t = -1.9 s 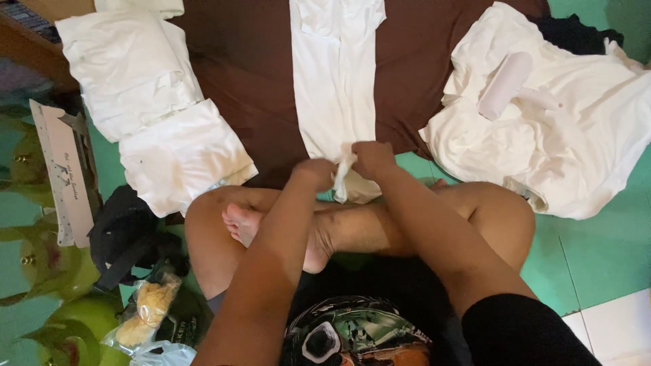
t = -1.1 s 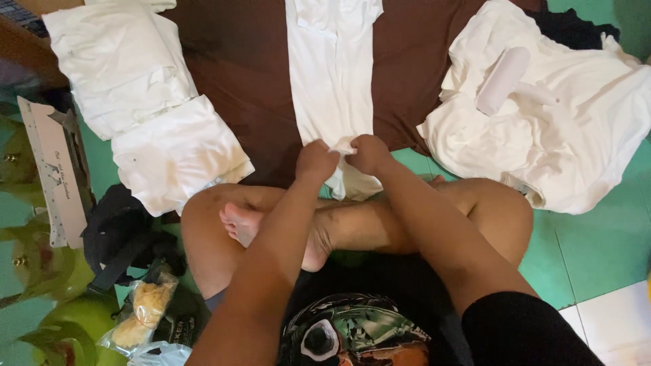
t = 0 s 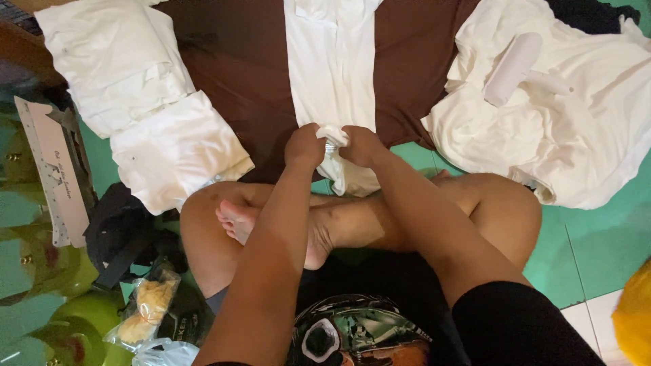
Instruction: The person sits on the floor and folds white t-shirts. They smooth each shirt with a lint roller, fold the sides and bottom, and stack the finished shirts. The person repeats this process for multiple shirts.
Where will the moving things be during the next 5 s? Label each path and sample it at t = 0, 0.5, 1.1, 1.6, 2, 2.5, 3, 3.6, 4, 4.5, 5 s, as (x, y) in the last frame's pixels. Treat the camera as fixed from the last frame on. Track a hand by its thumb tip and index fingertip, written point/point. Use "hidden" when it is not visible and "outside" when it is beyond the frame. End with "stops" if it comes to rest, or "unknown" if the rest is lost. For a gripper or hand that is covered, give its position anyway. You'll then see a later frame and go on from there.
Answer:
left hand: (323, 135)/(320, 132) (318, 131)/(320, 136) (324, 137)/(319, 127) (326, 129)/(318, 131) (323, 125)/(315, 121) (326, 142)/(319, 128) (324, 148)/(320, 133) (324, 148)/(319, 133) (336, 133)/(328, 126) (334, 137)/(329, 128) (330, 141)/(328, 128)
right hand: (339, 149)/(341, 142) (340, 144)/(343, 138) (342, 135)/(348, 139) (340, 140)/(335, 139) (353, 158)/(334, 154) (356, 160)/(338, 152) (360, 168)/(340, 150) (356, 180)/(335, 159) (353, 182)/(334, 159) (351, 178)/(335, 156) (359, 166)/(346, 153)

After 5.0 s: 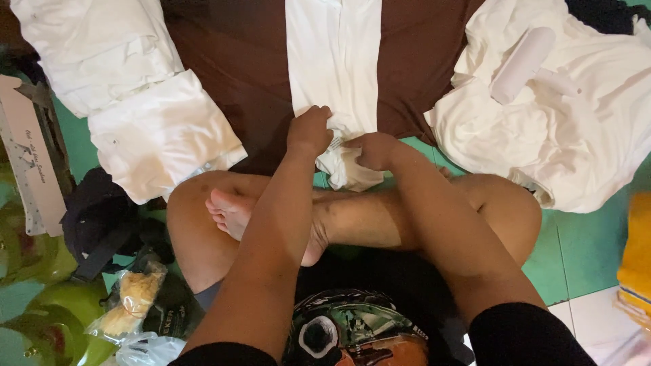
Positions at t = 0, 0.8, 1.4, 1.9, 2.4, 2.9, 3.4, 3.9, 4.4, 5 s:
white t-shirt: (335, 77) (333, 78) (334, 75) (332, 69) (333, 67) (333, 52) (335, 57) (333, 20) (334, 15) (335, 5)
left hand: (330, 131)/(328, 116) (313, 173)/(314, 163) (299, 178)/(298, 171) (316, 171)/(315, 176) (316, 168)/(303, 163) (323, 143)/(302, 128) (308, 172)/(298, 161) (298, 55)/(295, 62) (297, 46)/(278, 39) (288, 19)/(288, 23)
right hand: (358, 157)/(345, 143) (347, 149)/(347, 133) (340, 203)/(336, 189) (353, 156)/(353, 150) (365, 170)/(381, 165) (371, 131)/(377, 126) (367, 161)/(376, 150) (379, 71)/(378, 64) (371, 50)/(391, 36) (370, 31)/(369, 25)

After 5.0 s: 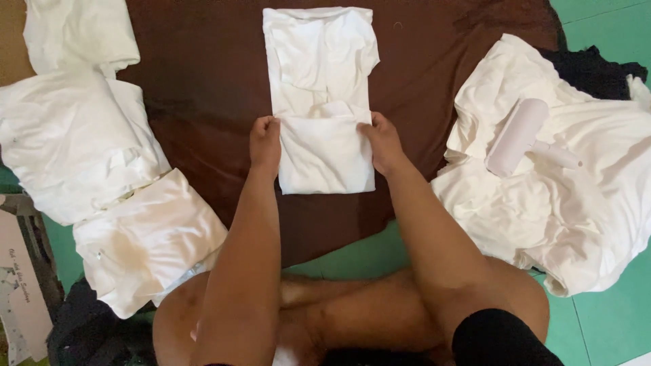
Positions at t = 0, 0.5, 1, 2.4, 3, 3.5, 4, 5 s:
white t-shirt: (321, 102) (322, 104) (322, 115) (322, 120) (322, 120) (327, 126) (322, 189) (322, 174)
left hand: (275, 119)/(276, 118) (282, 125)/(266, 112) (300, 186)/(286, 177) (298, 208)/(288, 194) (296, 210)/(289, 199) (301, 218)/(286, 200) (283, 271)/(273, 257) (286, 255)/(276, 241)
right hand: (359, 125)/(358, 116) (365, 128)/(372, 114) (364, 171)/(369, 162) (362, 181)/(363, 169) (361, 193)/(363, 173) (364, 197)/(368, 189) (372, 261)/(386, 261) (372, 253)/(386, 242)

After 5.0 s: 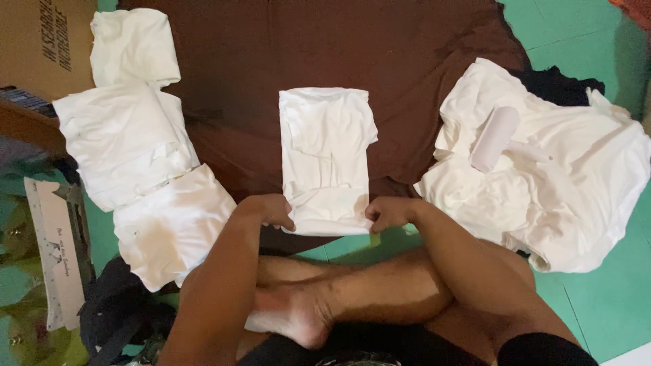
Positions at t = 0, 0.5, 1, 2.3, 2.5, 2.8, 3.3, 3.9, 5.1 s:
white t-shirt: (327, 162) (324, 127) (325, 130) (325, 162) (322, 164) (323, 164) (319, 167) (317, 148) (237, 96)
left hand: (295, 231)/(286, 223) (288, 101)/(281, 107) (304, 110)/(292, 102) (272, 197)/(275, 184) (283, 174)/(269, 165) (296, 176)/(288, 170) (299, 175)/(292, 182) (291, 131)/(288, 118) (210, 89)/(195, 75)
right hand: (371, 231)/(383, 220) (365, 100)/(369, 99) (345, 106)/(351, 99) (346, 223)/(333, 204) (345, 171)/(344, 153) (347, 158)/(356, 147) (339, 169)/(349, 163) (339, 153)/(337, 139) (254, 104)/(259, 85)

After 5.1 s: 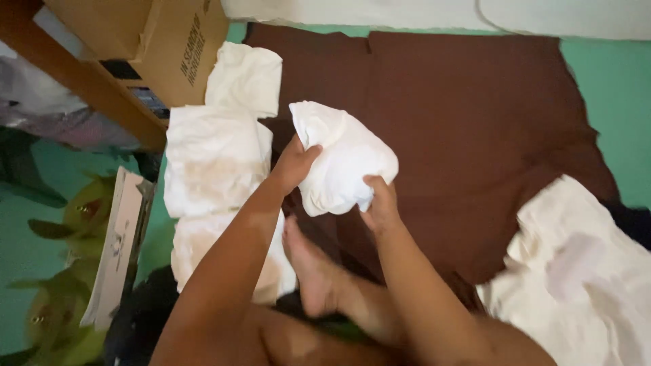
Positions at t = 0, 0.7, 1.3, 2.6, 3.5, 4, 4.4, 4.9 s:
white t-shirt: (344, 159) (256, 51) (242, 74) stops
lint roller: (576, 266) hidden hidden (574, 266) (419, 185) (212, 242) stops
white t-shirt: (580, 295) (580, 295) (580, 295) (580, 295) (580, 295) (580, 295) (605, 310) (604, 316)
left hand: (321, 146)/(306, 127) (243, 52)/(213, 23) (287, 101)/(283, 94) (369, 267)/(361, 254) (376, 267)/(370, 259) (373, 275)/(371, 264) (371, 273)/(369, 261) (369, 275)/(366, 266)
right hand: (361, 173)/(364, 153) (271, 76)/(273, 76) (283, 125)/(290, 99) (532, 284)/(539, 269) (422, 205)/(430, 195) (252, 257)/(242, 239) (483, 253)/(493, 243) (500, 297)/(505, 290)

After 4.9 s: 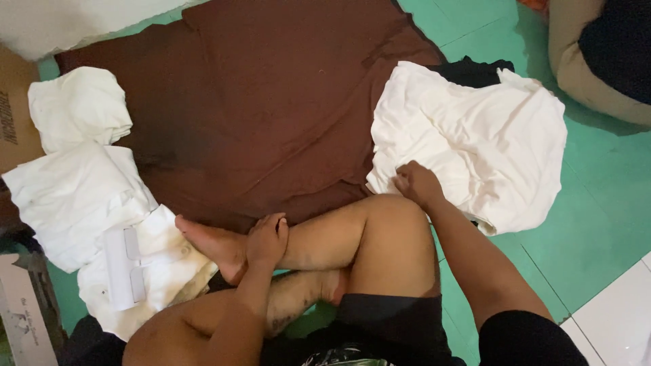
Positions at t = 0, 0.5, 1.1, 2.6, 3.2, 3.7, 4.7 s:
white t-shirt: (478, 155) (482, 155) (467, 151) (276, 164) (289, 175) (310, 170) (299, 96)
left hand: (284, 220)/(282, 215) (284, 220)/(284, 215) (311, 197)/(298, 166) (179, 221)/(174, 207) (203, 182)/(197, 168) (233, 171)/(226, 166) (197, 40)/(195, 30)
right hand: (392, 181)/(396, 174) (392, 151)/(391, 151) (354, 147)/(350, 158) (348, 144)/(338, 130) (343, 169)/(338, 146) (367, 154)/(365, 145) (369, 76)/(375, 88)

